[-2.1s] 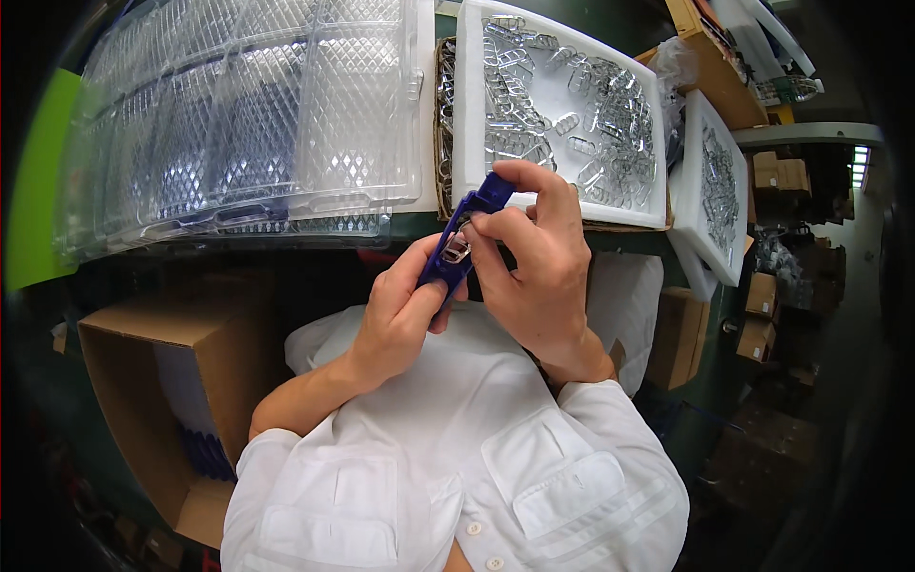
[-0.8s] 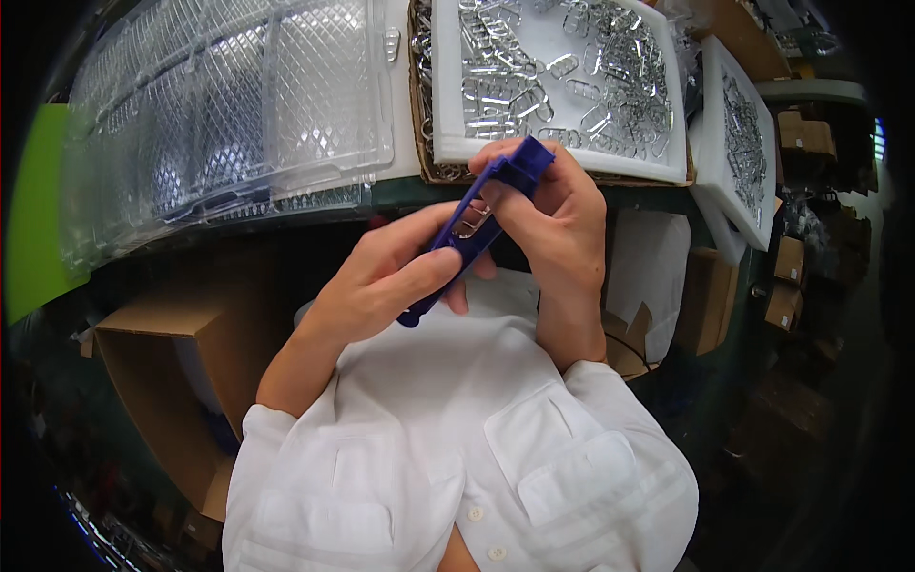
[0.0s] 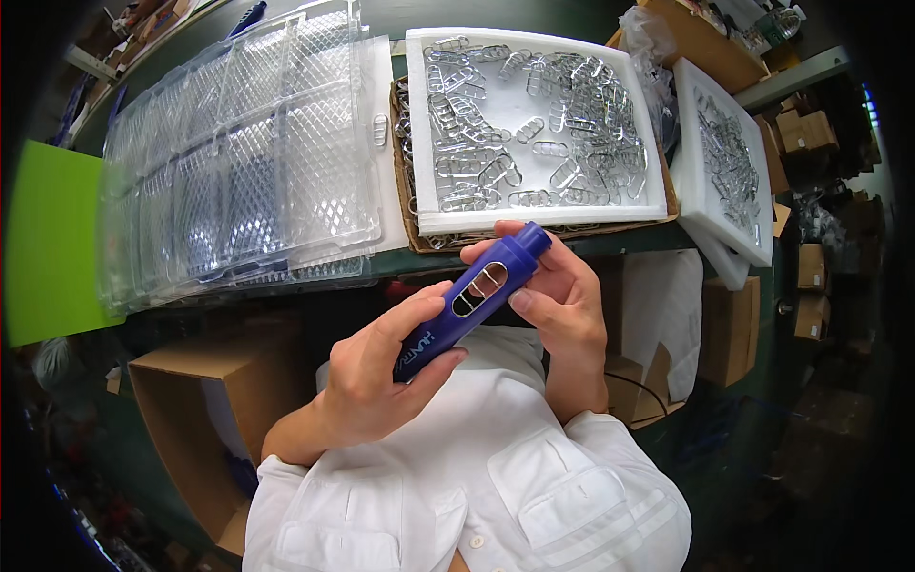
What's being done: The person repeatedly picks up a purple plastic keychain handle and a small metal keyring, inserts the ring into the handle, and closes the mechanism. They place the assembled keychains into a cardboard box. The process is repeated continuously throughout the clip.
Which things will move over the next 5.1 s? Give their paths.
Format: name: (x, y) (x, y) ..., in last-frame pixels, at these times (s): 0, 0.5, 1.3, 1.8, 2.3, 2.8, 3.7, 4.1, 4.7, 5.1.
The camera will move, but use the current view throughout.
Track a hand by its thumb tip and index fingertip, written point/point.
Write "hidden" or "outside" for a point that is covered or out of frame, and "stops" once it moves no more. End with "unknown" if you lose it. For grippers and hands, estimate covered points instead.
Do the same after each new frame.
purple plastic handle: (472, 300) outside (245, 11) stops
purple plastic handle: hidden hidden hidden (298, 478) (262, 448) (247, 388) (399, 308) (402, 296) (405, 297) (429, 305)
oval metal ring insert: (480, 287) outside hidden hidden hidden hidden hidden hidden hidden hidden
oval metal ring insert: hidden hidden hidden hidden hidden (596, 166) (384, 304) (386, 301) (397, 296) (427, 301)
left hand: (460, 353)/(441, 292) outside (134, 420)/(129, 411) (302, 481)/(291, 481) (269, 454)/(255, 446) (259, 386)/(247, 394) (375, 331)/(398, 286) (387, 322)/(404, 287) (401, 302)/(414, 301) (397, 348)/(412, 304)
right hand: (515, 298)/(497, 223) (550, 258)/(556, 209) (552, 128)/(543, 114) (606, 106)/(595, 89) (617, 140)/(608, 121) (627, 165)/(625, 151) (411, 281)/(411, 273) (408, 278)/(412, 271) (406, 287)/(407, 268) (440, 287)/(442, 258)

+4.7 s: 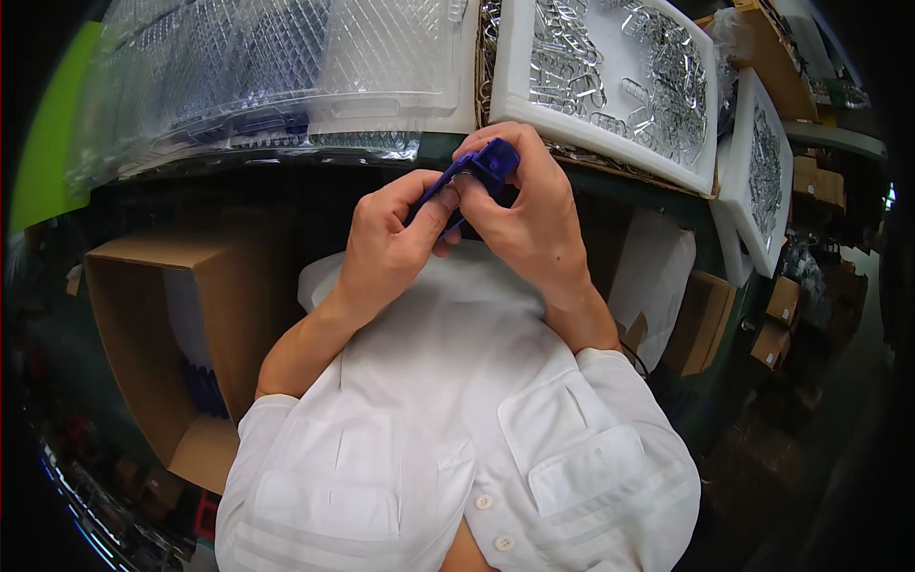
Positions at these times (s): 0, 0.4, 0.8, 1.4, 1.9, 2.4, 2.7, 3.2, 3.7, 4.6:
purple plastic handle: (457, 189) (502, 202) (536, 217) hidden outside stops
purple plastic handle: hidden hidden hidden hidden hidden hidden (213, 377) (235, 376) (208, 274) (412, 191)
oval metal ring insert: (459, 183) (490, 196) (529, 212) outside outside stops
oval metal ring insert: hidden hidden hidden hidden hidden hidden hidden hidden (643, 107) (559, 151)
left hand: (454, 192)/(464, 195) (461, 244)/(483, 196) (495, 265)/(513, 185) outside (58, 156)/(64, 124) (186, 395)/(184, 390) (213, 379)/(207, 372) (242, 376)/(231, 370) (224, 286)/(210, 278) (372, 218)/(416, 177)
right hand: (468, 176)/(476, 153) (536, 181)/(555, 148) (579, 196)/(589, 162) (641, 179)/(656, 163) (652, 74)/(654, 52) (616, 6)/outside (673, 35)/(668, 22) (677, 86)/(673, 75) (677, 119)/(674, 100) (594, 143)/(600, 123)

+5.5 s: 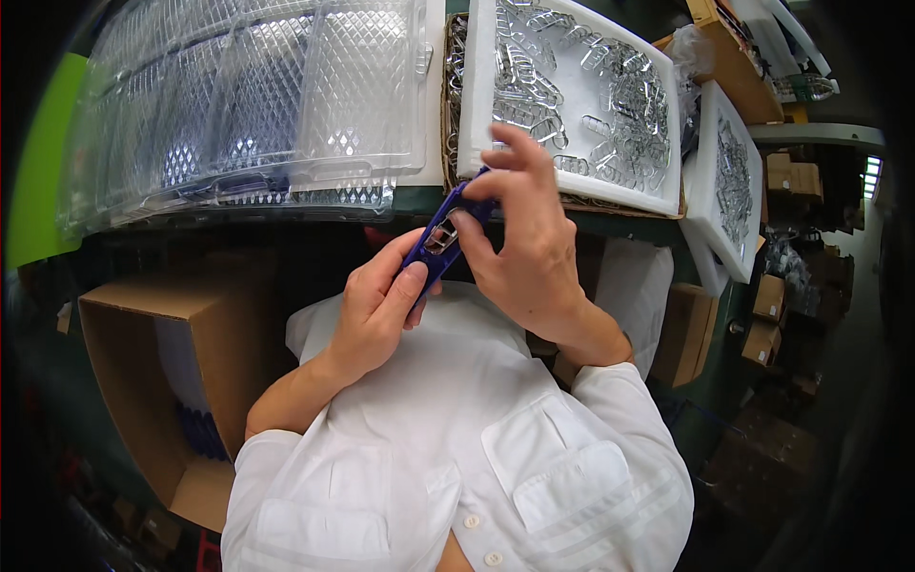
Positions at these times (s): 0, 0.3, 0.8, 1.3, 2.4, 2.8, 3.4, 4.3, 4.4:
purple plastic handle: (442, 246) (450, 234) (445, 233) (449, 259) (469, 195) outside stops
oval metal ring insert: (442, 237) (445, 240) (447, 231) (480, 256) (568, 175) outside hidden hidden hidden
left hand: (420, 266)/(433, 233) (434, 255)/(445, 243) (439, 241)/(446, 241) (426, 271)/(464, 262) (509, 203)/(559, 134) outside (85, 361)/(79, 348) (223, 420)/(210, 412) (222, 413)/(209, 404)
right hand: (466, 212)/(480, 184) (465, 222)/(476, 187) (464, 223)/(477, 197) (512, 238)/(512, 189) (625, 206)/(662, 182) (650, 193)/(668, 173) (608, 56)/(606, 44) (647, 112)/(646, 97) (647, 116)/(646, 102)

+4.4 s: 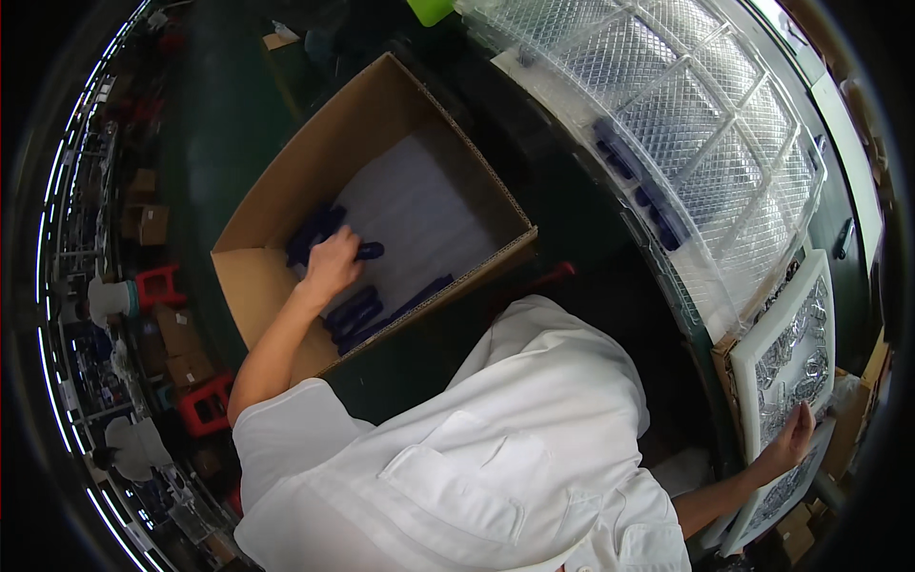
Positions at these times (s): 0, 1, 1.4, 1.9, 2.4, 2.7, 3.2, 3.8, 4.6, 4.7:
purple plastic handle: (353, 252) (485, 210) (642, 336) (634, 347) (642, 341) (645, 340) (644, 342) (643, 396) (826, 214) (826, 214)
oval metal ring insert: hidden (749, 408) (730, 386) (713, 371) (707, 368) (707, 371) (709, 379) (730, 446) hidden hidden
left hand: (355, 260)/(356, 243) (532, 275)/(553, 221) (694, 379)/(710, 361) (679, 367)/(701, 357) (691, 370)/(703, 361) (701, 375)/(693, 378) (696, 390)/(704, 375) (692, 437)/(746, 424) (868, 250)/(873, 229) (863, 217)/(868, 212)
right hand: (797, 410)/(803, 402) (756, 416)/(766, 412) (738, 391)/(751, 388) (727, 374)/(735, 377) (725, 369)/(752, 363) (718, 373)/(735, 366) (724, 379)/(743, 371) (733, 439)/(754, 432) (755, 450)/(764, 449) (764, 449)/(773, 447)

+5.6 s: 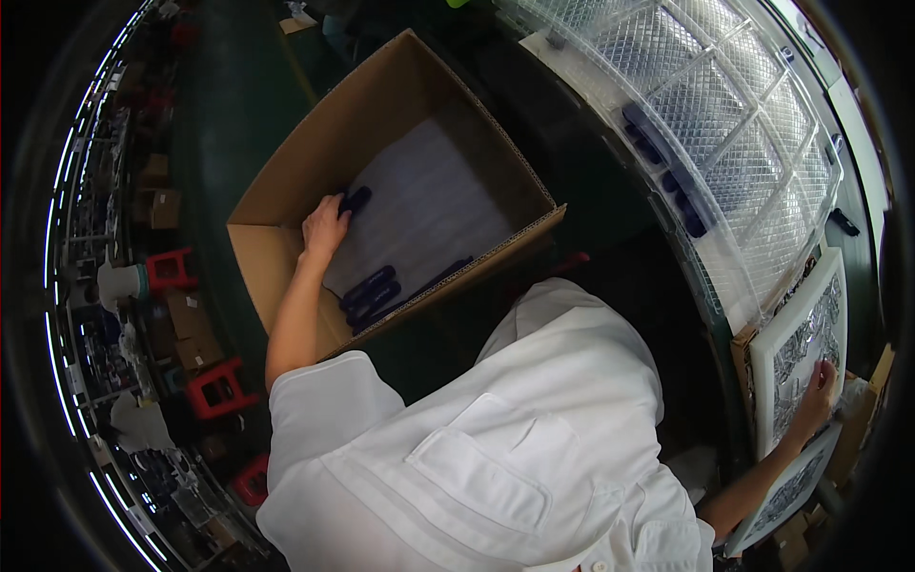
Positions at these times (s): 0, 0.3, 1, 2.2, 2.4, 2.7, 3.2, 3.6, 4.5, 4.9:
purple plastic handle: (346, 209) (354, 198) (434, 176) (681, 360) (674, 364) (674, 356) (680, 349) (674, 337) (670, 395) (837, 248)
oval metal ring insert: hidden hidden hidden (742, 394) (736, 393) (733, 385) (723, 376) (717, 363) (736, 434) (876, 317)
left hand: (345, 211)/(340, 196) (363, 202)/(366, 187) (442, 184)/(428, 177) (707, 389)/(731, 375) (702, 389)/(726, 376) (703, 384)/(725, 371) (714, 378)/(713, 376) (710, 365)/(701, 369) (700, 433)/(754, 414) (857, 310)/(871, 293)
right hand: (821, 368)/(827, 363) (803, 395)/(810, 382) (788, 398)/(793, 387) (753, 399)/(764, 398) (749, 394)/(758, 394) (745, 383)/(757, 388) (734, 375)/(750, 371) (728, 366)/(742, 366) (739, 428)/(764, 439) (766, 433)/(780, 436)

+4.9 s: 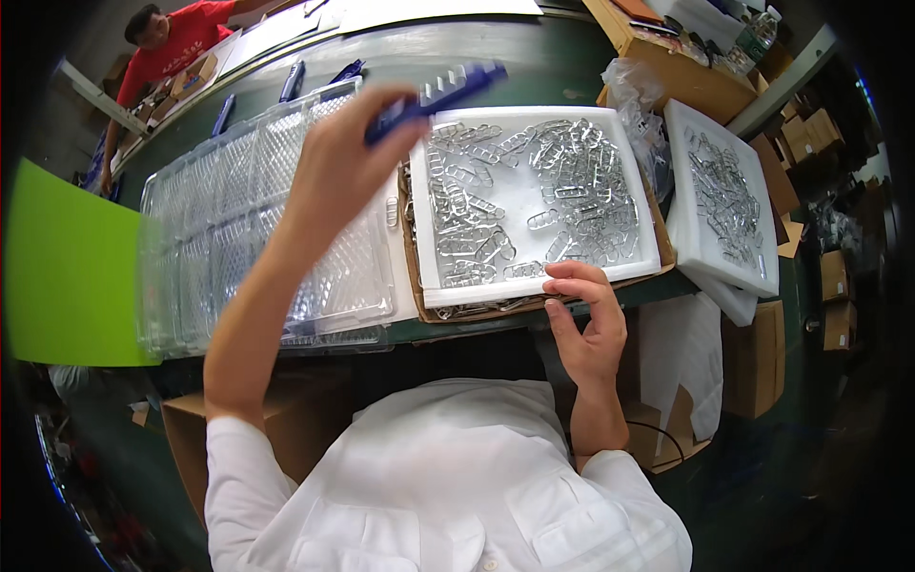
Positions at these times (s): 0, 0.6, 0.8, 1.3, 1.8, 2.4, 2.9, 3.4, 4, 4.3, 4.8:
purple plastic handle: (433, 103) (395, 63) (395, 63) (395, 63) (395, 63) (395, 63) (395, 63) (395, 63) (395, 63) (395, 63) hidden
purple plastic handle: hidden hidden hidden (241, 521) (265, 511) (274, 450) (257, 468) (354, 390) (403, 361) (411, 352) (429, 356)
oval metal ring insert: hidden hidden hidden hidden hidden hidden (503, 248) (512, 218) (525, 215) (519, 233) (426, 360)
left hand: (418, 135)/(410, 99) (139, 311)/(144, 278) (183, 450)/(181, 431) (323, 491)/(333, 479) (279, 506)/(270, 501) (279, 470)/(272, 466) (251, 459)/(246, 452) (342, 402)/(357, 363) (395, 373)/(415, 335) (403, 366)/(420, 328) (426, 385)/(438, 339)
right hand: (549, 302)/(558, 285) (542, 220)/(536, 207) (505, 186)/(501, 177) (526, 187)/(519, 174) (557, 190)/(551, 174) (561, 187)/(549, 166) (515, 234)/(509, 215) (521, 214)/(518, 197) (532, 225)/(524, 212) (523, 228)/(520, 210) (443, 345)/(444, 335)

